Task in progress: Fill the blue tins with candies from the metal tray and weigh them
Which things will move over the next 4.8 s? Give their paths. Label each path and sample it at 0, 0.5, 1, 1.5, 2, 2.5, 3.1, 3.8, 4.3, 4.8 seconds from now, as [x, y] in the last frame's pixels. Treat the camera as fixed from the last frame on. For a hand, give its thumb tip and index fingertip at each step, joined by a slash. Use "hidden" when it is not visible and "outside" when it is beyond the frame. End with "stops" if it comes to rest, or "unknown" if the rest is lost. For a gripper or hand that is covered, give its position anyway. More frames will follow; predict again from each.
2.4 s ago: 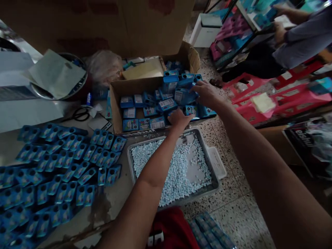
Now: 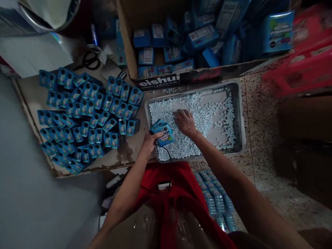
blue candy tin: [157, 128] [169, 120] [193, 118] [177, 118] [176, 122] [173, 115] [165, 113] [175, 123] [173, 121] [169, 122]
blue candy tin: [164, 135] [171, 129] [194, 129] [181, 126] [177, 128] [176, 122] [167, 120] [177, 130] [175, 127] [173, 129]
left hand: [163, 134]/[160, 129] [174, 130]/[172, 115] [196, 131]/[194, 119] [178, 132]/[176, 117] [177, 134]/[180, 118] [178, 128]/[175, 110] [171, 126]/[163, 110] [176, 134]/[175, 118] [174, 131]/[174, 116] [173, 133]/[169, 116]
right hand: [176, 117]/[173, 112] [185, 120]/[182, 113] [202, 114]/[192, 110] [217, 114]/[207, 114] [217, 114]/[200, 118] [194, 127]/[189, 125] [165, 144]/[162, 138] [204, 112]/[200, 113] [198, 122]/[182, 122] [178, 106]/[189, 97]

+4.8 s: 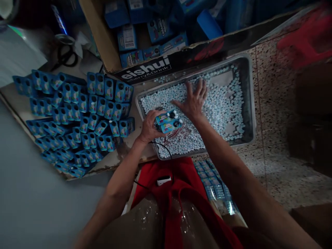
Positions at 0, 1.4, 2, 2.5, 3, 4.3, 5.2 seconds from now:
blue candy tin: [164, 119] [166, 115] [176, 119] [168, 120] [165, 118] [156, 130] [103, 147]
blue candy tin: [170, 127] [170, 124] [177, 128] [169, 128] [167, 125] [160, 137] [110, 145]
left hand: [170, 132]/[163, 112] [170, 132]/[165, 113] [172, 136]/[172, 118] [169, 134]/[165, 118] [166, 132]/[165, 117] [156, 151]/[137, 140] [97, 140]/[92, 140]
right hand: [174, 98]/[185, 86] [179, 130]/[181, 112] [173, 132]/[174, 120] [191, 117]/[198, 105] unknown

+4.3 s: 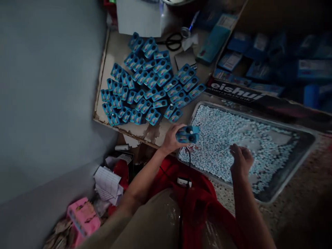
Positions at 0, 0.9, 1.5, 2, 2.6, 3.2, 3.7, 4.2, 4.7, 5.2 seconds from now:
blue candy tin: [187, 131] [141, 114] [135, 119] stops
blue candy tin: [187, 138] [147, 116] [142, 122] stops
blue candy tin: hidden [295, 30] [304, 26] [243, 96] [246, 103] [238, 114] [204, 123] [198, 111] [205, 120] [236, 135]
blue candy tin: hidden outside outside [300, 87] [272, 114] [264, 120] [217, 129] [203, 120] [209, 129] [240, 146]
left hand: [191, 145]/[184, 127] [165, 106]/[161, 103] outside/[310, 31] [262, 92]/[250, 94] [262, 127]/[258, 83] [250, 142]/[244, 105] [211, 134]/[201, 119] [206, 125]/[201, 115] [208, 134]/[208, 122] [235, 150]/[235, 142]
right hand: [234, 144]/[234, 150] outside outside [262, 122]/[274, 78] [247, 128]/[271, 104] [260, 121]/[245, 118] [221, 126]/[213, 131] [210, 116]/[208, 110] [236, 148]/[245, 146] [249, 146]/[244, 138]

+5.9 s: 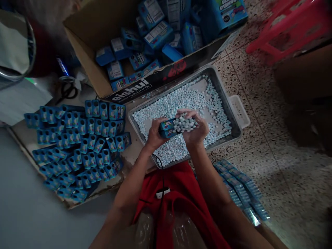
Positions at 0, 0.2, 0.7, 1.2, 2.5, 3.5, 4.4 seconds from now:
blue candy tin: [167, 125] [164, 125] [165, 123] [146, 113] [158, 121] [149, 128] [154, 127]
blue candy tin: [170, 131] [168, 132] [168, 129] [150, 121] [161, 128] [153, 134] [158, 133]
left hand: [171, 135]/[166, 121] [173, 137]/[165, 121] [174, 133]/[165, 119] [156, 127]/[146, 113] [166, 134]/[157, 120] [158, 139]/[146, 126] [157, 135]/[152, 123]
right hand: [198, 115]/[187, 121] [197, 112]/[185, 119] [187, 118]/[177, 126] [188, 93]/[191, 89] [181, 111]/[174, 119] [166, 143]/[165, 133] [173, 125]/[158, 125]

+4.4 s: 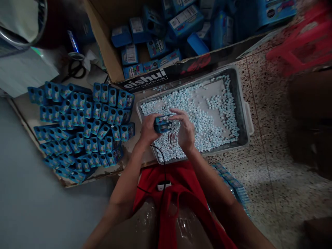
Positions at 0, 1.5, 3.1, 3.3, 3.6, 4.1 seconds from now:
blue candy tin: [162, 121] [160, 122] [160, 122] [156, 120] [159, 115] [112, 182]
blue candy tin: [164, 127] [163, 128] [163, 129] [160, 128] [162, 124] [121, 183]
left hand: [163, 130]/[161, 117] [166, 134]/[160, 119] [161, 134]/[160, 120] [166, 131]/[157, 117] [170, 128]/[158, 114] [137, 173]/[120, 171]
right hand: [186, 122]/[169, 120] [174, 118]/[166, 116] unknown

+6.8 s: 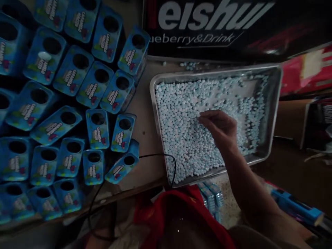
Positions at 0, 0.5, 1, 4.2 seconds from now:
right hand: [198, 120]/[199, 117] [214, 159]/[212, 158] [227, 182]/[225, 176] [213, 78]/[206, 71]

